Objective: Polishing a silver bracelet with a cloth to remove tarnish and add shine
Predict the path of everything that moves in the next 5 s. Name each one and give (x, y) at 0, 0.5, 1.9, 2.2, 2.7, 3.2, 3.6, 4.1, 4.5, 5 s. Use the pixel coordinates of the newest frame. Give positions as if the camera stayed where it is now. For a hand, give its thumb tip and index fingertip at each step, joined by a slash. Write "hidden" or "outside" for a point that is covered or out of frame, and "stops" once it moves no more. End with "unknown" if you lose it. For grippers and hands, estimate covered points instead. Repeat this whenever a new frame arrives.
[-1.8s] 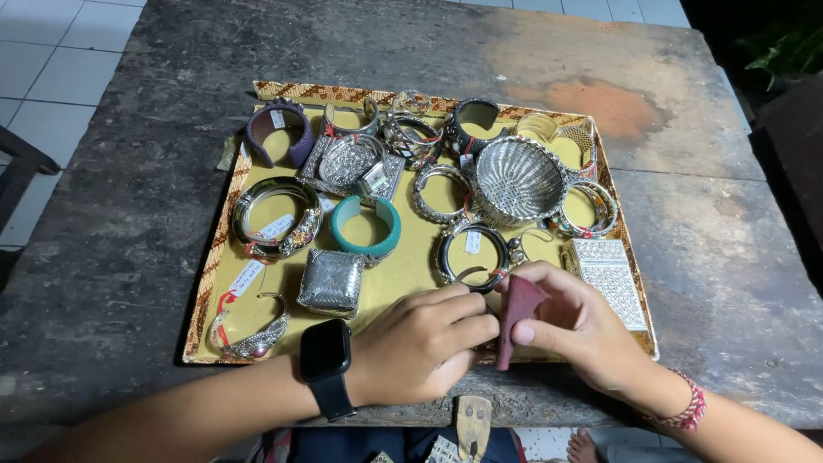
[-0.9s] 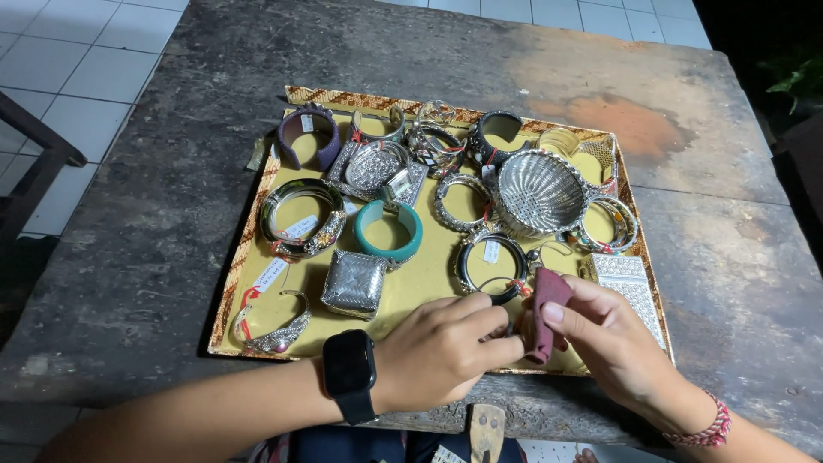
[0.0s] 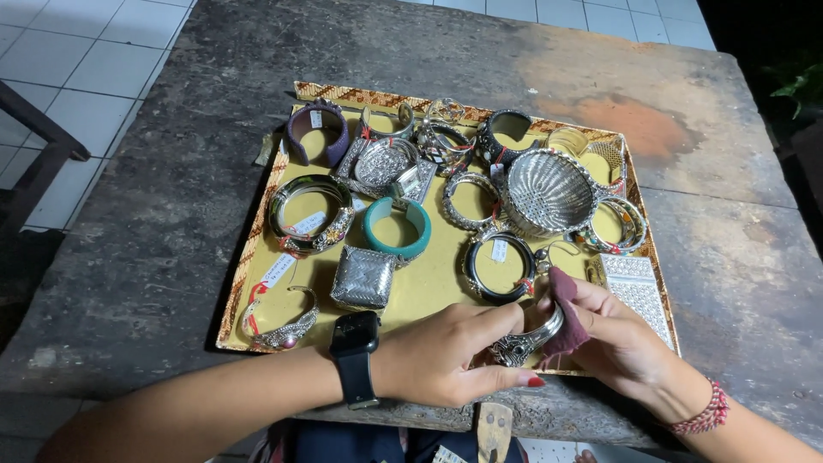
ornate silver bracelet: (527, 338) (519, 329) (527, 345) (518, 339) (524, 334) (516, 339) (515, 339) (520, 342) (515, 337) (502, 333)
maroon polishing cloth: (564, 316) (552, 317) (563, 321) (552, 318) (560, 312) (546, 337) (552, 320) (554, 318) (545, 323) (534, 344)
left hand: (529, 382)/(501, 350) (515, 330)/(495, 353) (530, 392)/(506, 356) (531, 388)/(507, 360) (526, 371)/(495, 360) (518, 377)/(496, 352) (533, 385)/(496, 351) (535, 392)/(508, 354) (529, 376)/(508, 349) (505, 359)/(495, 356)
right hand: (564, 312)/(537, 292) (551, 329)/(539, 311) (555, 305)/(529, 317) (551, 320)/(529, 316) (563, 313)/(548, 317) (548, 342)/(533, 307) (559, 321)/(533, 310) (553, 313)/(533, 327) (549, 327)/(532, 326) (535, 353)/(517, 307)

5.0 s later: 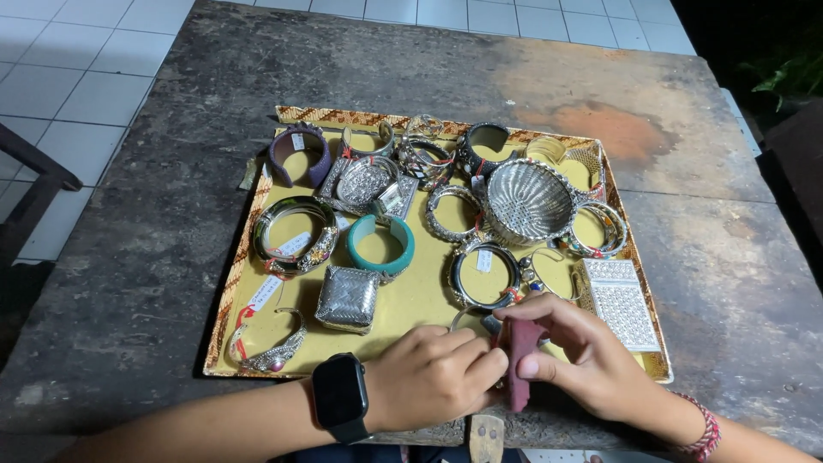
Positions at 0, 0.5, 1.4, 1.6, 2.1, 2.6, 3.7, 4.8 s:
ornate silver bracelet: (489, 345) (492, 335) stops
maroon polishing cloth: (521, 354) (529, 339) (534, 319) (538, 319) (536, 320) stops
left hand: (493, 370)/(483, 368) (498, 351)/(479, 371) (482, 342)/(489, 351) (482, 340)/(482, 354) (482, 338)/(480, 355) (480, 341)/(477, 356) (480, 345)/(473, 356) (501, 345)/(501, 303)
right hand: (521, 363)/(503, 317) (527, 352)/(519, 344) (530, 321)/(530, 324) (535, 321)/(532, 327) (534, 325)/(534, 332) (532, 328)/(531, 332) (526, 332)/(531, 328) (534, 330)/(527, 322)

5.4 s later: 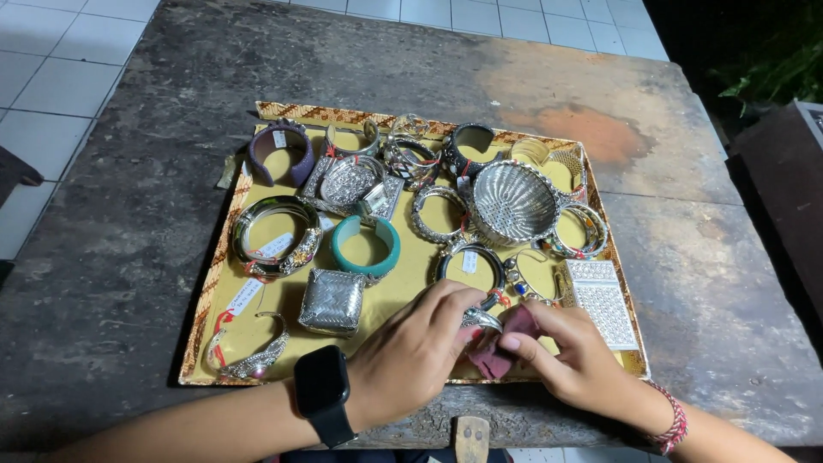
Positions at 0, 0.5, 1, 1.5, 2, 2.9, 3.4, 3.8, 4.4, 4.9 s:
ornate silver bracelet: (480, 320) (486, 323) (492, 342) (494, 345) (488, 339) (496, 358) (490, 337) (494, 344) (491, 359) (497, 350)
maroon polishing cloth: (505, 342) (518, 340) (523, 345) (525, 352) (515, 361) (529, 351) (516, 360) (525, 348) (522, 370) (524, 387)
left hand: (472, 329)/(482, 297) (486, 341)/(494, 293) (496, 363)/(503, 319) (487, 363)/(505, 324) (456, 347)/(498, 312) (491, 376)/(512, 340) (468, 341)/(500, 311) (479, 356)/(505, 324) (489, 381)/(514, 342) (472, 351)/(514, 326)
right hand: (505, 338)/(510, 348) (512, 333)/(512, 336) (503, 355)/(515, 355) (517, 355)/(524, 365) (504, 372)/(508, 352) (517, 365)/(526, 372) (519, 350)/(500, 337) (518, 353)/(504, 368) (521, 372)/(514, 377) (528, 381)/(542, 390)

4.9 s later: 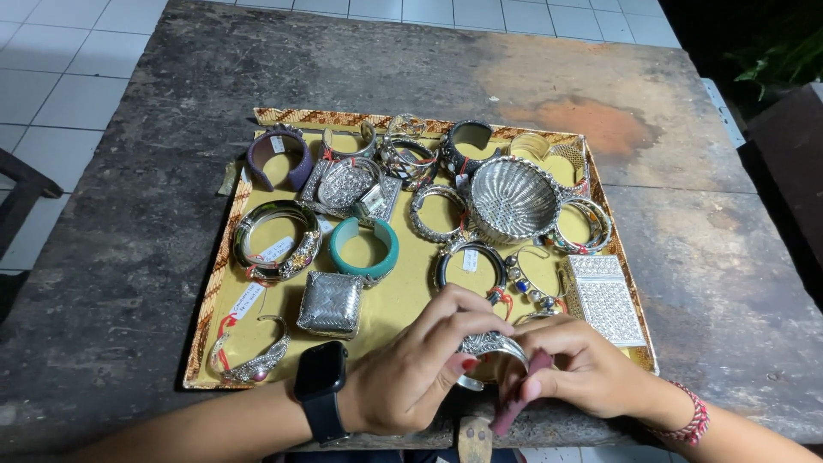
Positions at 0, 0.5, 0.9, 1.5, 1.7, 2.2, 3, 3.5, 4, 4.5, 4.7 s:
ornate silver bracelet: (491, 352) (496, 351) (503, 386) (489, 377) (493, 371) (496, 376) (498, 352) (497, 349) (491, 336) (493, 333) (483, 324)
maroon polishing cloth: (522, 390) (541, 356) (550, 377) (532, 374) (540, 365) (533, 362) (536, 355) (534, 350) (520, 344) (526, 326) (518, 340)
left hand: (466, 354)/(509, 328) (484, 376)/(510, 324) (505, 417)/(532, 361) (501, 418)/(516, 361) (502, 411)/(513, 357) (498, 410)/(518, 374) (492, 387)/(515, 374) (489, 385)/(513, 370) (485, 362)/(506, 362) (470, 353)/(497, 358) (481, 348)/(494, 350)
right hand: (524, 384)/(542, 392) (546, 353)/(558, 364) (563, 363)/(565, 368) (532, 366)/(547, 375) (541, 349)/(556, 366) (542, 359)/(524, 355) (544, 346)/(495, 303) (541, 337)/(529, 333) (516, 343)/(512, 311) (520, 319)/(531, 326) (509, 351)/(511, 310)

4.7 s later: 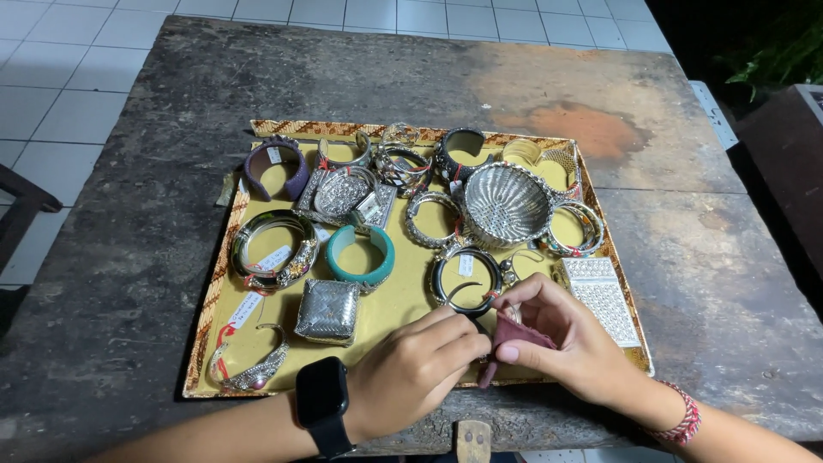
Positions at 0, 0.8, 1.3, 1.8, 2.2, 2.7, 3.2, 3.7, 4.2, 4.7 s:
ornate silver bracelet: (476, 327) (484, 335) (488, 336) (480, 331) (480, 331) (482, 330) (492, 330) stops
maroon polishing cloth: (512, 342) (521, 331) (521, 330) (510, 343) (514, 342) (516, 340) (522, 323) (522, 327) (518, 336) (521, 323)
left hand: (474, 350)/(486, 352) (463, 358)/(493, 362) (478, 369)/(495, 361) (468, 368)/(484, 362) (467, 364)/(482, 360) (470, 357)/(485, 353) (458, 358)/(490, 354) (453, 360)/(489, 359) (458, 351)/(488, 355) (484, 356)/(505, 335)
right hand: (502, 353)/(504, 313) (517, 318)/(539, 332) (519, 318)/(530, 327) (507, 339)/(498, 317) (505, 344)/(498, 314) (509, 337)/(497, 312) (514, 302)/(522, 342) (514, 307)/(522, 349) (513, 322)/(516, 332) (512, 305)/(522, 341)

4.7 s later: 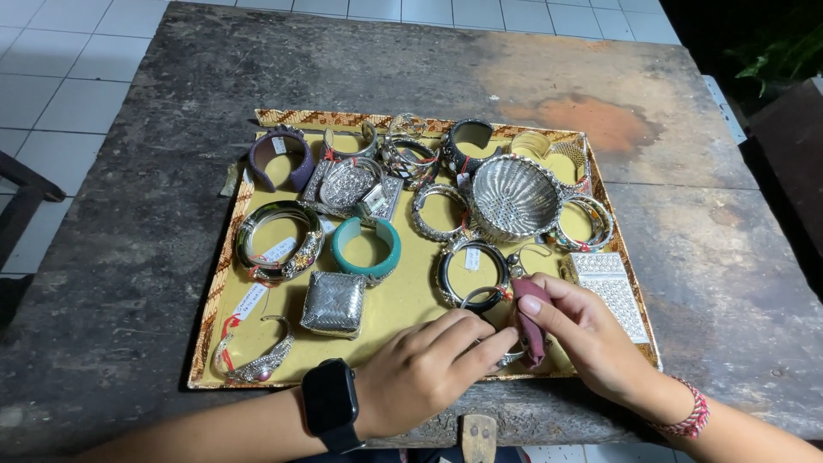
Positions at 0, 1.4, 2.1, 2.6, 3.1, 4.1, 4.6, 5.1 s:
ornate silver bracelet: (502, 329) (488, 320) (486, 320) (488, 342) (494, 356) (489, 361) (494, 366) (499, 370)
maroon polishing cloth: (530, 318) (524, 333) (522, 345) (529, 348) (532, 362) (529, 361) (523, 370) (518, 389)
left hand: (492, 351)/(514, 330) (491, 351)/(494, 294) (484, 340)/(501, 288) (498, 368)/(512, 309) (497, 387)/(519, 329) (501, 392)/(521, 325) (504, 400)/(521, 329) (506, 413)/(518, 337)
right hand: (521, 299)/(530, 336) (521, 315)/(514, 309) (525, 322)/(533, 345) (514, 348)/(555, 366) (519, 368)/(536, 374) (522, 376)/(523, 372) (509, 387)/(515, 373) (513, 396)/(537, 376)

